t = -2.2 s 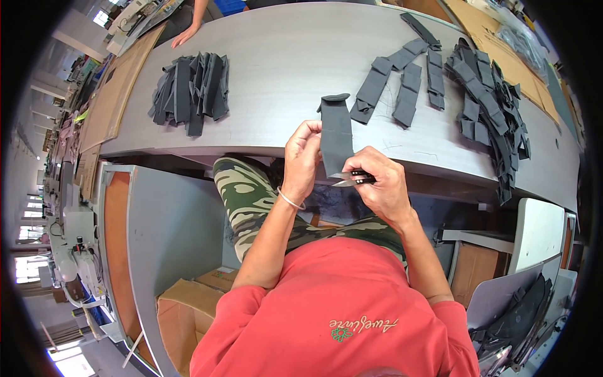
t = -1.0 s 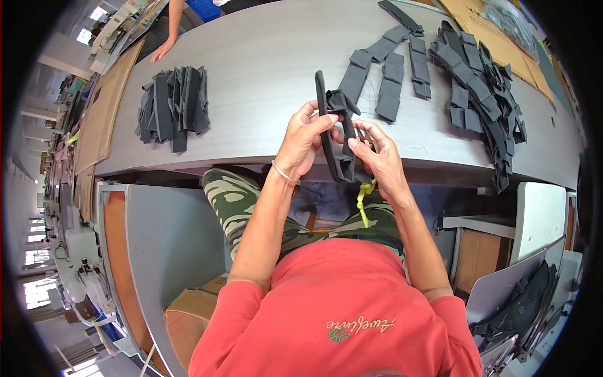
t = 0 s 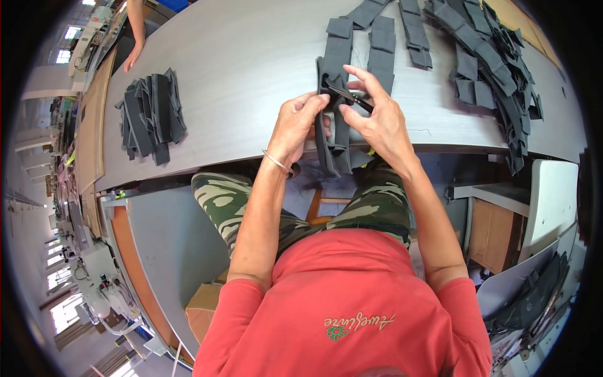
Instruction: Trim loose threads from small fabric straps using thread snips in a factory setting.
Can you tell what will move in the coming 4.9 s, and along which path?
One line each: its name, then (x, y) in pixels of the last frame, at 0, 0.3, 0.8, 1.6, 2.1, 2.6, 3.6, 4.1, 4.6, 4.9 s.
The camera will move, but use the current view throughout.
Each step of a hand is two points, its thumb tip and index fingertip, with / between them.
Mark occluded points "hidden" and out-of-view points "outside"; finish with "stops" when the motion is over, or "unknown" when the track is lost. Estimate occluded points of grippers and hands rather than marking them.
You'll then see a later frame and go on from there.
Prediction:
black thread snips with yellow cord: (352, 97) (341, 102) (344, 109) (344, 142) (354, 127) (359, 92) (370, 119) (372, 121) (356, 107) (353, 104)
dark gray fabric strap: (333, 121) (334, 122) (333, 134) (316, 135) (290, 130) (120, 83) (136, 109) stops
dark gray fabric strap: (337, 45) (337, 45) (337, 45) (337, 45) (337, 45) (337, 45) (336, 75) (292, 109) (287, 113) (281, 116)
left hand: (326, 96)/(330, 106) (320, 106)/(325, 98) (306, 133)/(309, 105) (305, 145)/(289, 103) (273, 136)/(262, 97) (130, 86)/(109, 82) (349, 72)/(324, 53) (289, 102)/(290, 92) (286, 104)/(285, 94) (284, 105)/(284, 101)
right hand: (344, 107)/(349, 71) (351, 119)/(328, 87) (336, 125)/(316, 102) (346, 145)/(321, 121) (333, 131)/(327, 116) (367, 100)/(352, 79) (378, 121)/(367, 104) (363, 128)/(360, 109) (359, 112)/(356, 101) (356, 103)/(355, 99)

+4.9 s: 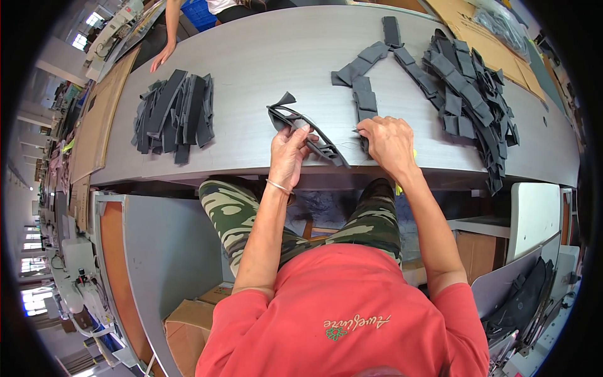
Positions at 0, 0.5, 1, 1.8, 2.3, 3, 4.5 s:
black thread snips with yellow cord: (361, 133) (350, 147) (333, 164) (331, 155) (330, 145) (317, 181) (326, 145)
dark gray fabric strap: (307, 132) (297, 134) (285, 151) (294, 160) (309, 171) (299, 162) (317, 170)
left hand: (306, 126)/(304, 123) (285, 126)/(294, 123) (276, 125)/(294, 115) (283, 132)/(297, 120) (300, 140)/(319, 129) (289, 137)/(304, 127) (305, 142)/(320, 148)
right hand: (363, 132)/(362, 129) (355, 146)/(353, 142) (329, 169)/(323, 156) (330, 157)/(326, 148) (330, 145)/(326, 136) (320, 185)/(314, 176) (329, 147)/(324, 139)

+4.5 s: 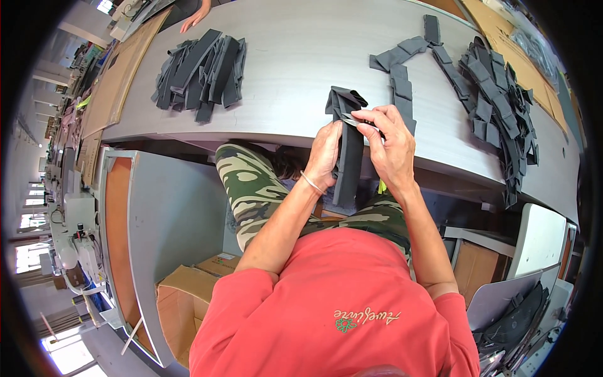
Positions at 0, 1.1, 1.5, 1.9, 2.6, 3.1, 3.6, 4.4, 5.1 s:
black thread snips with yellow cord: (360, 122) (388, 130) (374, 147) (375, 156) (392, 89) (400, 95) (400, 118) (387, 120) (403, 125)
dark gray fabric strap: (349, 144) (344, 91) (338, 98) (341, 106) (367, 128) (371, 149) (353, 151) (353, 173) (355, 171)
left hand: (338, 116)/(352, 125) (328, 114)/(333, 95) (333, 140)/(323, 85) (341, 128)/(327, 87) (350, 164)/(356, 121) (347, 167)/(355, 136) (364, 145)/(359, 119) (362, 177)/(372, 153) (358, 175)/(371, 130)
right hand: (363, 124)/(359, 116) (366, 135)/(365, 129) (356, 154)/(356, 149) (361, 161)/(359, 154) (390, 92)/(387, 79) (383, 98)/(383, 79) (388, 119)/(384, 98) (388, 125)/(382, 115) (393, 124)/(385, 112)

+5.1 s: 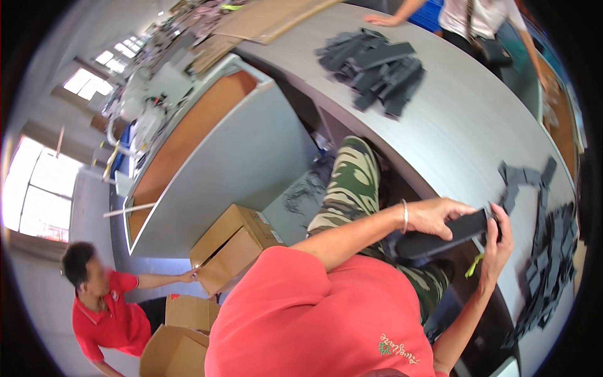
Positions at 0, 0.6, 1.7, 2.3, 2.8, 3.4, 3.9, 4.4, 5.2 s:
black thread snips with yellow cord: (496, 226) (491, 217) (450, 149) (410, 205) (436, 199) (486, 211) (513, 269) (526, 305) (525, 316)
dark gray fabric strap: (445, 235) (445, 225) (412, 187) (391, 175) (410, 203) (450, 210) (492, 255) (511, 290) (509, 304)
left hand: (448, 238)/(474, 214) (448, 221)/(460, 202) (410, 179)/(422, 176) (392, 176)/(396, 175) (411, 207)/(414, 202) (426, 222)/(445, 179) (478, 246)/(497, 247) (498, 292)/(516, 282) (500, 305)/(514, 295)
right hand: (490, 221)/(491, 209) (477, 209)/(480, 209) (439, 150)/(437, 144) (409, 208)/(392, 193) (427, 198)/(429, 188) (478, 197)/(479, 196) (517, 263)/(516, 259) (532, 294)/(532, 292) (531, 306)/(531, 304)

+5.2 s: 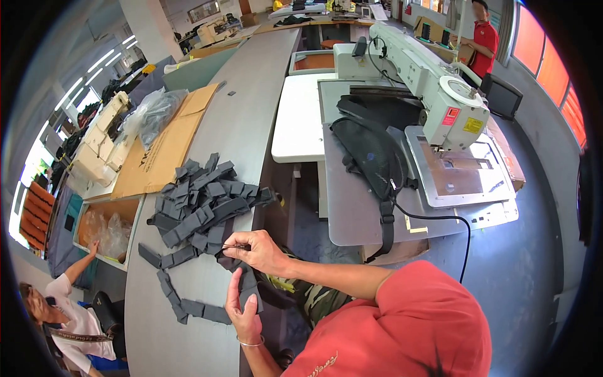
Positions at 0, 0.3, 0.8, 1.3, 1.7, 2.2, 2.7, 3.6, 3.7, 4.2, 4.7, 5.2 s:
black thread snips with yellow cord: (236, 247) (240, 255) (239, 258) (234, 266) (231, 270) (232, 274) (230, 277) (230, 277) (229, 279) (230, 284) (230, 280) (232, 245)
dark gray fabric strap: (244, 280) (252, 285) (254, 287) (247, 292) (246, 296) (246, 299) (242, 300) (241, 300) (241, 301) (240, 301) (239, 305) (235, 274)
left hand: (251, 296)/(237, 272) (268, 301)/(243, 272) (269, 304)/(249, 273) (256, 308)/(246, 284) (258, 315)/(237, 288) (257, 316)/(234, 289) (254, 313)/(228, 287) (250, 310)/(238, 295) (247, 311)/(238, 301) (251, 308)/(240, 300) (253, 315)/(237, 301) (246, 293)/(240, 289)
right hand: (226, 253)/(227, 250) (230, 262)/(232, 258) (230, 263)/(231, 261) (226, 272)/(229, 271) (226, 275)/(218, 271) (227, 279)/(220, 275) (222, 286)/(217, 273) (228, 285)/(217, 272) (228, 286)/(216, 274) (229, 291)/(216, 282) (227, 290)/(216, 280) (223, 260)/(219, 248)

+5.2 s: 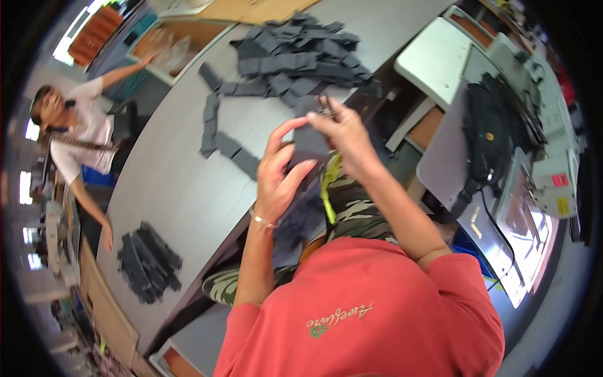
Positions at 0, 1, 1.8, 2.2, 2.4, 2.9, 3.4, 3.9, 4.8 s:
black thread snips with yellow cord: (326, 107) (308, 142) (312, 145) (327, 134) (329, 134) (302, 154) (294, 173) (304, 155) (291, 175)
dark gray fabric strap: (310, 137) (289, 130) (290, 132) (305, 153) (304, 158) (288, 156) (283, 156) (250, 151) (252, 155)
left hand: (309, 163)/(305, 155) (300, 155)/(295, 147) (301, 159)/(295, 150) (308, 174)/(301, 163) (305, 178)/(294, 174) (280, 166)/(269, 159) (273, 168)/(281, 159) (259, 165)/(251, 150) (260, 172)/(253, 150)
right hand: (308, 115)/(307, 102) (311, 144)/(309, 137) (312, 146)/(310, 139) (310, 141)/(315, 121) (312, 137)/(311, 131) (297, 158)/(293, 149) (286, 179)/(280, 172) (293, 171)/(287, 145) (287, 181)/(279, 168)

